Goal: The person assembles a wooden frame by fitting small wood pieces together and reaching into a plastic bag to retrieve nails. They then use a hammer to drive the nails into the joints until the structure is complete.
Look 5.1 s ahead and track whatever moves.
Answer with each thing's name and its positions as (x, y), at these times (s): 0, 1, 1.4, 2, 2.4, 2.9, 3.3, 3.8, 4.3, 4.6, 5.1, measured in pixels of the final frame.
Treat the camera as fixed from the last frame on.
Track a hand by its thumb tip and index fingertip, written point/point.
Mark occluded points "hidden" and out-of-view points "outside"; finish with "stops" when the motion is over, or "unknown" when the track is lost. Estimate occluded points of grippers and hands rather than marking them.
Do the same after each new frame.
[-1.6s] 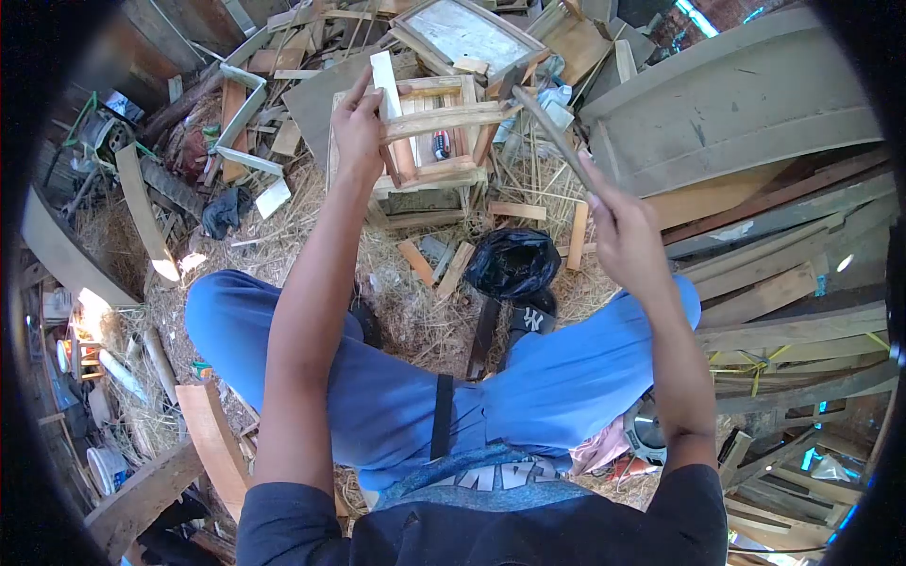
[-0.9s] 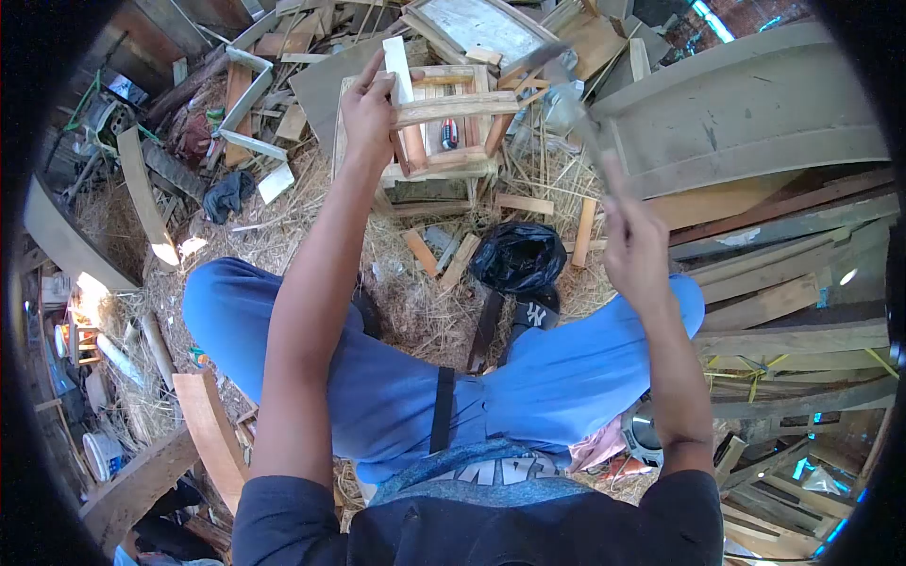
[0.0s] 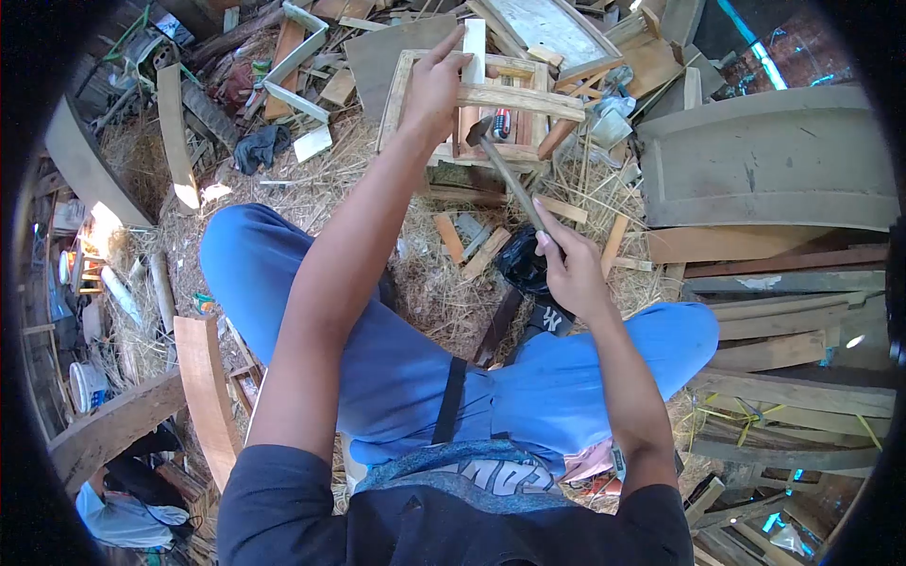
wooden-handled hammer: (511, 178) (503, 178) (503, 179) (503, 176) (522, 162) (515, 159) (514, 160) (525, 161) (525, 169) (532, 173) (533, 173)
small wooden frame of slats: (507, 100) (508, 103) (511, 103) (511, 101) (509, 99) (510, 98) (510, 103) (511, 99) (528, 110) stops
left hand: (466, 54)/(464, 27) (453, 51)/(466, 32) (452, 52)/(464, 32) (456, 51)/(470, 32) (456, 50)/(470, 33) (455, 52)/(468, 34) (456, 51)/(468, 33) (449, 47)/(467, 33) (468, 48)/(483, 35) (478, 51)/(498, 47) (470, 48)/(492, 44)
right hand: (543, 237)/(537, 199) (540, 233)/(530, 190) (540, 235)/(530, 193) (534, 228)/(537, 194) (555, 210)/(556, 182) (558, 204)/(546, 170) (566, 205)/(548, 173) (580, 199)/(560, 169) (575, 211)/(557, 181) (579, 210)/(565, 179) (569, 211)/(561, 180)

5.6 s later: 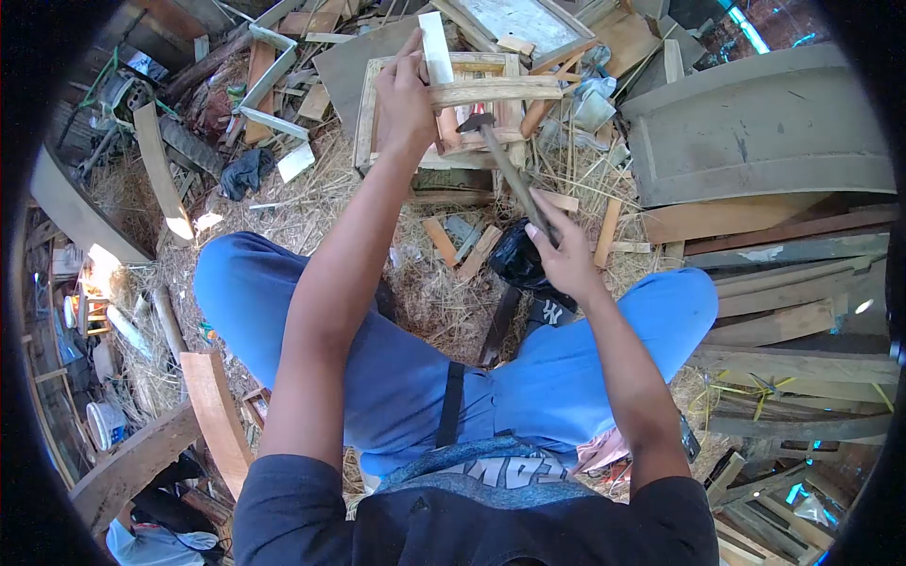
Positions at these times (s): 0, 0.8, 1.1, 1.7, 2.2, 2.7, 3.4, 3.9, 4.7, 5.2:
wooden-handled hammer: (507, 170) (481, 172) (479, 173) (489, 164) (482, 167) (483, 166) (483, 164) (479, 171) (510, 163) (502, 160)
left hand: (412, 52)/(425, 32) (417, 51)/(424, 30) (405, 48)/(413, 26) (412, 48)/(426, 25) (416, 51)/(431, 32) (420, 45)/(431, 26) (418, 46)/(430, 31) (415, 48)/(426, 30) (417, 41)/(448, 31) (437, 60)/(452, 40)
right hand: (530, 224)/(533, 186) (523, 238)/(509, 188) (524, 239)/(506, 187) (525, 237)/(511, 185) (524, 243)/(507, 188) (525, 238)/(510, 188) (526, 236)/(511, 187) (532, 244)/(510, 186) (539, 212)/(537, 170) (541, 203)/(533, 170)

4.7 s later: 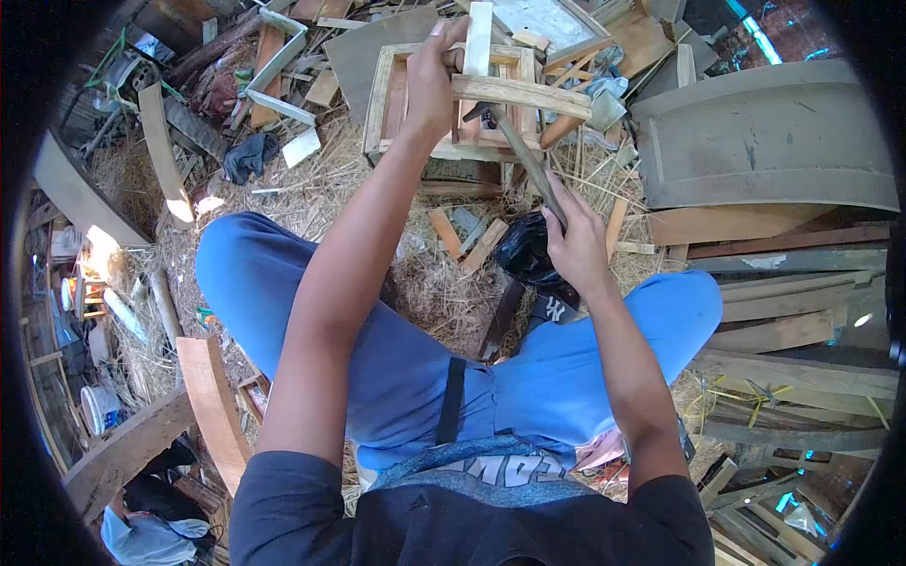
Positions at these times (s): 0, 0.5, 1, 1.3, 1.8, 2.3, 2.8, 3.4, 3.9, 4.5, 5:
wooden-handled hammer: (524, 156) (516, 152) (515, 158) (517, 158) (519, 157) (528, 167) (521, 172) (518, 177) (498, 169) stops
left hand: (436, 27)/(467, 20) (456, 48)/(471, 29) (460, 50)/(478, 27) (461, 53)/(479, 31) (461, 58)/(478, 34) (455, 54)/(482, 26) (477, 67)/(476, 32) (476, 96)/(478, 37) (469, 79)/(482, 42) stops
right hand: (550, 207)/(551, 165) (553, 198)/(547, 165) (558, 205)/(546, 170) (562, 206)/(551, 169) (559, 203)/(552, 169) (546, 217)/(550, 179) (541, 232)/(544, 196) (544, 236)/(543, 195) (534, 232)/(527, 187) (531, 234)/(521, 187) (540, 239)/(527, 184)

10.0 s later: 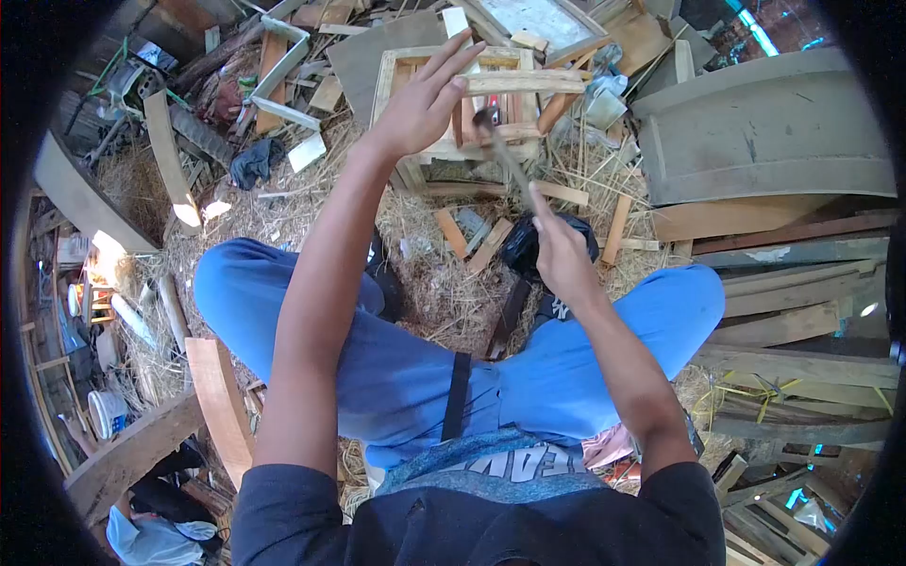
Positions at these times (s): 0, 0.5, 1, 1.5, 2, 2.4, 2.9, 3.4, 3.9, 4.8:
wooden-handled hammer: (511, 163) (515, 161) (521, 157) (519, 158) (517, 159) (516, 159) (518, 160) (544, 110) (552, 95) (615, 127)
small wooden frame of slats: (505, 85) (505, 85) (506, 83) (507, 85) (508, 88) (510, 85) (506, 73) (410, 52) (377, 69) (499, 100)
left hand: (459, 75)/(482, 43) (457, 76)/(482, 43) (461, 75)/(481, 40) (460, 77)/(482, 44) (457, 77)/(485, 47) (457, 75)/(484, 43) (470, 69)/(480, 52) (316, 38)/(339, 32) (298, 87)/(323, 82) (417, 95)/(452, 90)
right hand: (542, 223)/(536, 176) (535, 228)/(529, 184) (542, 223)/(538, 178) (539, 228)/(536, 182) (540, 223)/(543, 177) (543, 215)/(540, 169) (552, 211)/(545, 174) (563, 167)/(569, 135) (539, 144)/(539, 140) (585, 114)/(586, 121)

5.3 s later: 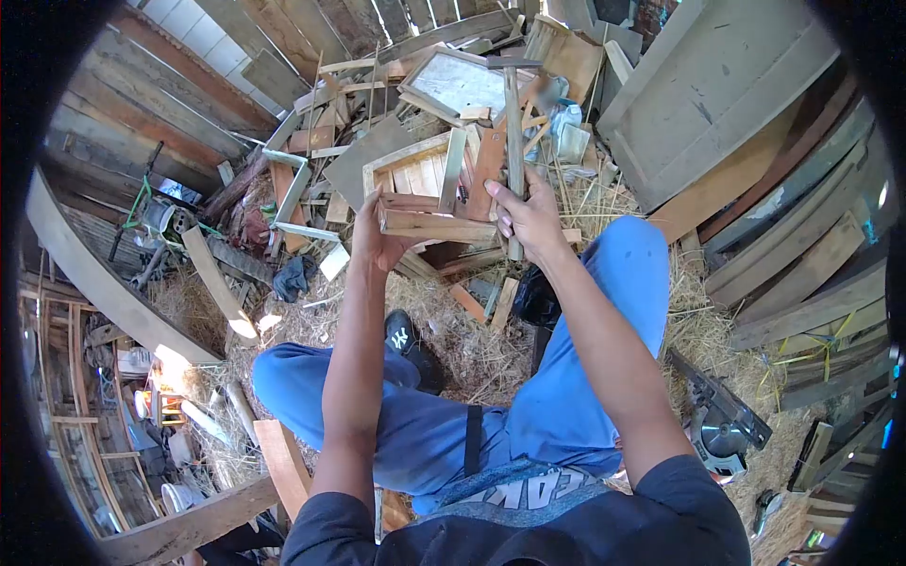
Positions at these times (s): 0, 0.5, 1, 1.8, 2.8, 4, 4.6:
wooden-handled hammer: (514, 141) (479, 134) (480, 136) (504, 163) (512, 252) (509, 248) (497, 249)
small wooden frame of slats: (442, 205) (437, 220) (441, 222) (440, 211) (421, 221) stops
left hand: (374, 180)/(414, 183) (379, 199)/(392, 196) (394, 194)/(403, 192) (429, 221)/(413, 199) (465, 203)/(447, 193) stops
right hand: (487, 182)/(495, 166) (473, 203)/(475, 188) (471, 196)/(477, 182) (479, 183)/(485, 172) (517, 288)/(512, 278) (514, 297)/(524, 263) (507, 297)/(513, 265)

